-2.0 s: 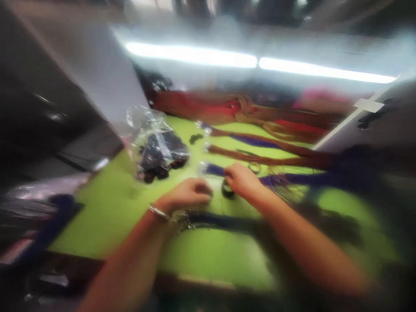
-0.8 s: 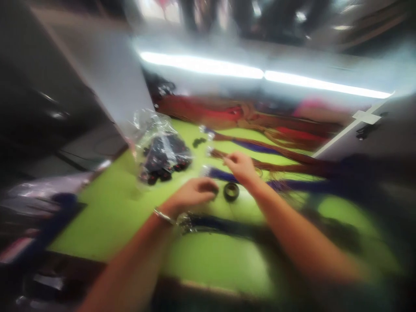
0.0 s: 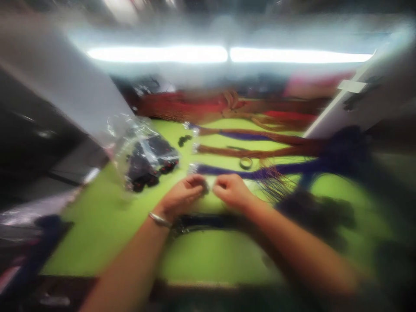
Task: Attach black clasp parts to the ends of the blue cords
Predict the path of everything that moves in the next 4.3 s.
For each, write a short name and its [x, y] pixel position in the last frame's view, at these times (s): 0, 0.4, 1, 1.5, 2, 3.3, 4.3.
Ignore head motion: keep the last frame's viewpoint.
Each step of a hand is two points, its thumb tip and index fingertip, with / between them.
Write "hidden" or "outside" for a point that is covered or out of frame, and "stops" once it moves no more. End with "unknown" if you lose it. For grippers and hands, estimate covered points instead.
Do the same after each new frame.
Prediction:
right hand: [217, 188]/[218, 196] [217, 190]/[220, 197] [218, 187]/[218, 192] [217, 189]/[217, 195] [218, 169]/[216, 172] [219, 184]/[218, 190] [221, 183]/[220, 188]

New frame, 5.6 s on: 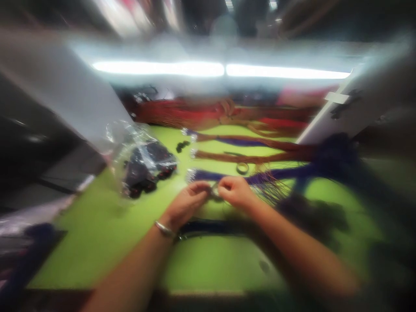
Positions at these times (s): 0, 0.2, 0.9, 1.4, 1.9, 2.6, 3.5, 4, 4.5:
left hand: [210, 193]/[210, 186] [212, 196]/[211, 188] [210, 193]/[210, 186] [211, 195]/[211, 187] [214, 197]/[213, 189] [213, 195]/[213, 188] [186, 176]/[187, 176] [143, 166]/[144, 169] [153, 187]/[157, 182]
right hand: [222, 190]/[220, 194] [220, 191]/[220, 196] [220, 187]/[219, 192] [219, 190]/[220, 196] [216, 190]/[220, 196] [219, 189]/[219, 195] [323, 226]/[308, 217] [196, 213]/[197, 213] [209, 200]/[209, 204]

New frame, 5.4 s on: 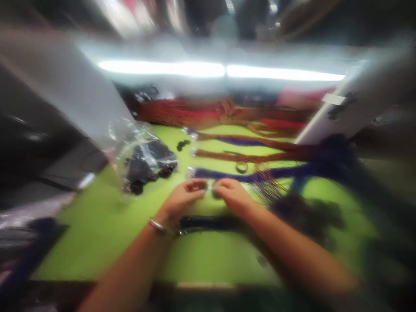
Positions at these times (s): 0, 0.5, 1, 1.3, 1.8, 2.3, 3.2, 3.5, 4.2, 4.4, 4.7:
small black clasp part: [204, 185] [206, 188] [209, 190] [208, 190] [206, 188] [209, 190] [212, 199] [209, 196] [204, 187] stops
left hand: [206, 193]/[207, 183] [207, 192]/[207, 184] [210, 193]/[213, 183] [211, 195]/[214, 180] [208, 190]/[207, 182] [210, 193]/[211, 184] [213, 205]/[216, 199] [210, 201]/[214, 195] [204, 189]/[203, 179] stops
right hand: [216, 190]/[217, 195] [216, 191]/[218, 197] [216, 194]/[219, 200] [216, 195]/[220, 200] [215, 189]/[216, 194] [215, 190]/[219, 198] [204, 169]/[205, 170] [206, 165]/[206, 168] [216, 186]/[215, 190] [216, 186]/[217, 191] [215, 189]/[217, 193]

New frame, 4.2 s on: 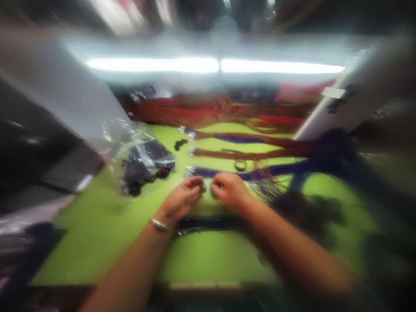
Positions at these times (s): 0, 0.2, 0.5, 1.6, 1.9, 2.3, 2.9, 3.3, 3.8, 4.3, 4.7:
thin brown cord: hidden hidden hidden hidden hidden hidden hidden hidden [254, 156] [286, 153] [262, 175]
left hand: [202, 188]/[201, 179] [202, 189]/[203, 179] [203, 189]/[203, 180] [208, 190]/[207, 183] [209, 192]/[211, 186] [208, 190]/[208, 183] [207, 189]/[208, 183] [206, 189]/[208, 183] [207, 190]/[207, 183] stops
right hand: [214, 185]/[213, 189] [214, 185]/[215, 190] [213, 188]/[216, 192] [212, 190]/[212, 192] [214, 194]/[216, 197] [217, 185]/[214, 185] [203, 159]/[200, 157] [204, 156]/[203, 157] [211, 158]/[209, 162] [243, 150]/[242, 154] [216, 187]/[214, 190]

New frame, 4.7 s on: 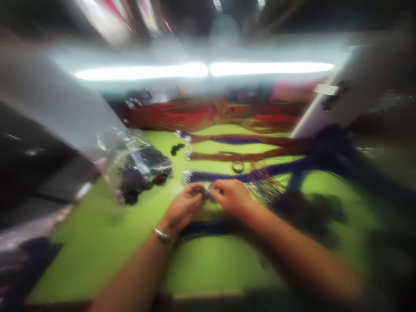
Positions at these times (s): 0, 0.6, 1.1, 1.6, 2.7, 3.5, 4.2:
small black clasp part: [204, 193] [205, 193] [205, 194] [207, 193] [210, 195] [212, 198] [229, 185]
left hand: [205, 195]/[202, 187] [205, 196]/[204, 187] [205, 197]/[204, 188] [205, 197]/[205, 188] [209, 198]/[212, 191] [211, 201]/[214, 194] [211, 200]/[214, 185]
right hand: [214, 191]/[212, 194] [213, 192]/[215, 195] [216, 191]/[217, 195] [215, 190]/[217, 194] [217, 194]/[217, 198] [216, 198]/[216, 202] [234, 187]/[232, 188]

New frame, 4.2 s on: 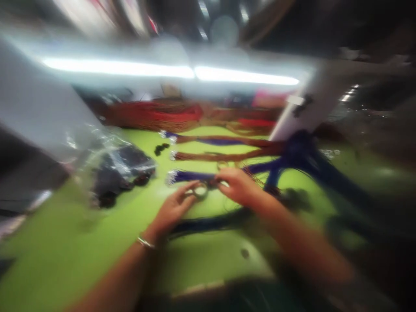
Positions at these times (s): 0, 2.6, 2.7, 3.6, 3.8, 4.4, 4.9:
right hand: [218, 184]/[216, 186] [251, 288]/[243, 286] [255, 289]/[246, 286] unknown

